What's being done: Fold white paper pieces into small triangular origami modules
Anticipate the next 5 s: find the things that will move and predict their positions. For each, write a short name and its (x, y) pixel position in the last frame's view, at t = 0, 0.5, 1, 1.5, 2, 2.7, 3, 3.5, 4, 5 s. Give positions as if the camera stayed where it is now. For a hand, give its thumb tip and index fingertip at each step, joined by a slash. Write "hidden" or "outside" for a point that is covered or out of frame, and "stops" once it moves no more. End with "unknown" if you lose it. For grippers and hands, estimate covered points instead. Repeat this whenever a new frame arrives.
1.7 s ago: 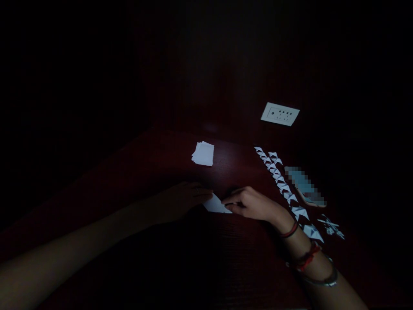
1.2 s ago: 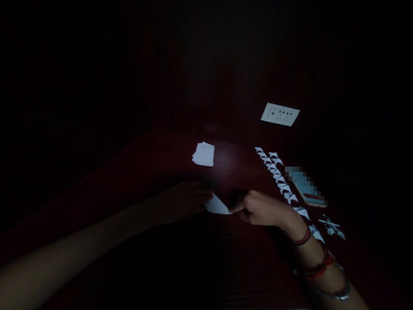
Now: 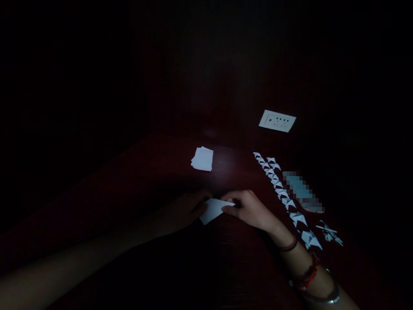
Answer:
white paper piece: (214, 210) (213, 217) (212, 214) (210, 212) (209, 208) (210, 206) (211, 209) (217, 209) (215, 205) (218, 199)
left hand: (208, 203)/(214, 199) (210, 210)/(215, 207) (210, 215)/(212, 206) (205, 212)/(205, 201) (203, 209)/(203, 199) (205, 221)/(210, 205) (201, 218)/(209, 214) (202, 221)/(214, 217) (201, 222)/(213, 211) (206, 222)/(219, 207)
right hand: (225, 207)/(219, 203) (224, 210)/(218, 207) (226, 207)/(223, 209) (224, 209)/(223, 207) (222, 209)/(220, 201) (225, 201)/(220, 203) (223, 203)/(219, 201) (229, 202)/(226, 197) (226, 204)/(221, 198) (224, 199)/(221, 189)

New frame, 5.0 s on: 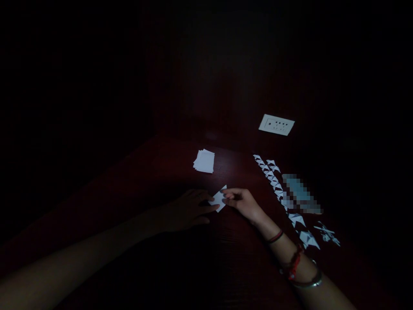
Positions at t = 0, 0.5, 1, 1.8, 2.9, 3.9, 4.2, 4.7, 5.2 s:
right hand: (225, 200)/(222, 191) (229, 196)/(228, 182) (224, 200)/(215, 196) (225, 200)/(217, 195) (227, 194)/(226, 186) (220, 199)/(216, 196) stops

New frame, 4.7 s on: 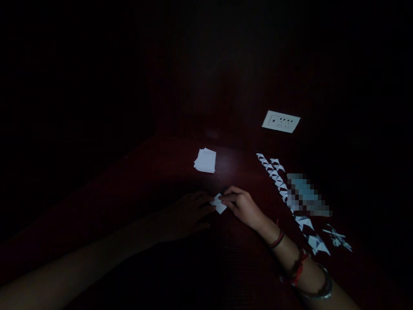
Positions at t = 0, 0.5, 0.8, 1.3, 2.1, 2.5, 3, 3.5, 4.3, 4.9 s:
left hand: (208, 225)/(217, 209) (209, 225)/(216, 209) (208, 225)/(216, 209) (214, 216)/(222, 201) (215, 210)/(223, 203) stops
right hand: (223, 202)/(217, 201) (225, 202)/(219, 201) (228, 201)/(222, 203) (228, 202)/(224, 205) (228, 204)/(222, 198) (228, 205)/(221, 199) (233, 207)/(225, 202) (241, 207)/(231, 208) (232, 205)/(221, 198) (232, 204)/(222, 200)

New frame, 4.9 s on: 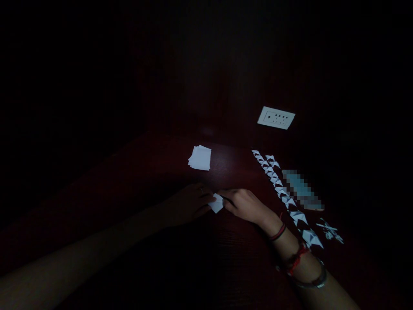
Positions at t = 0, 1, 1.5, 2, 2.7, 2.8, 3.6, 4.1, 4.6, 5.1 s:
left hand: (210, 207)/(217, 200) (209, 206)/(216, 201) (210, 206)/(216, 201) (207, 207)/(216, 203) (203, 206)/(216, 201) (203, 206)/(217, 202) (206, 207)/(216, 203) (198, 203)/(212, 199) (200, 207)/(209, 202) (200, 206)/(210, 199)
right hand: (227, 201)/(216, 198) (225, 203)/(215, 197) (235, 207)/(220, 206) (235, 199)/(223, 194) (225, 207)/(217, 197) (224, 207)/(216, 197) (224, 206)/(215, 197) (223, 207)/(221, 204) (220, 205)/(219, 200) (218, 207)/(214, 195)

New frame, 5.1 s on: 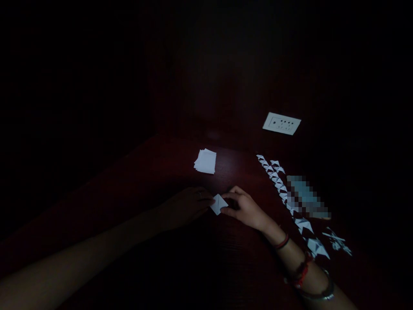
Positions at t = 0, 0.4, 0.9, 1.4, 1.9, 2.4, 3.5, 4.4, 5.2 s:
right hand: (223, 211)/(219, 199) (222, 212)/(221, 201) (224, 212)/(222, 201) (227, 211)/(225, 212) (224, 217)/(223, 215) (232, 202)/(230, 207) (229, 210)/(223, 201) (229, 207)/(225, 200) (230, 207)/(222, 196)

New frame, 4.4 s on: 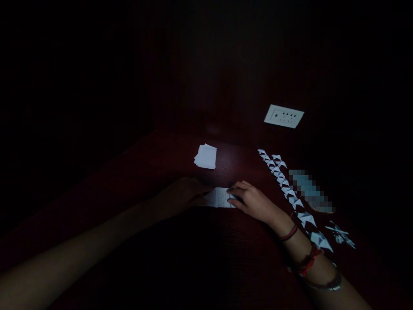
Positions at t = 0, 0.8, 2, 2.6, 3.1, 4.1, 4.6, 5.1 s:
white paper piece: (219, 198) (216, 197) (218, 202) (217, 202) (220, 202) (215, 208) (210, 213) (211, 212)
left hand: (207, 200)/(215, 190) (201, 202)/(209, 199) (199, 205)/(216, 202) (205, 206)/(218, 201) (205, 206)/(218, 199) (210, 214)/(216, 204) (203, 205)/(216, 196) (205, 208)/(215, 201)

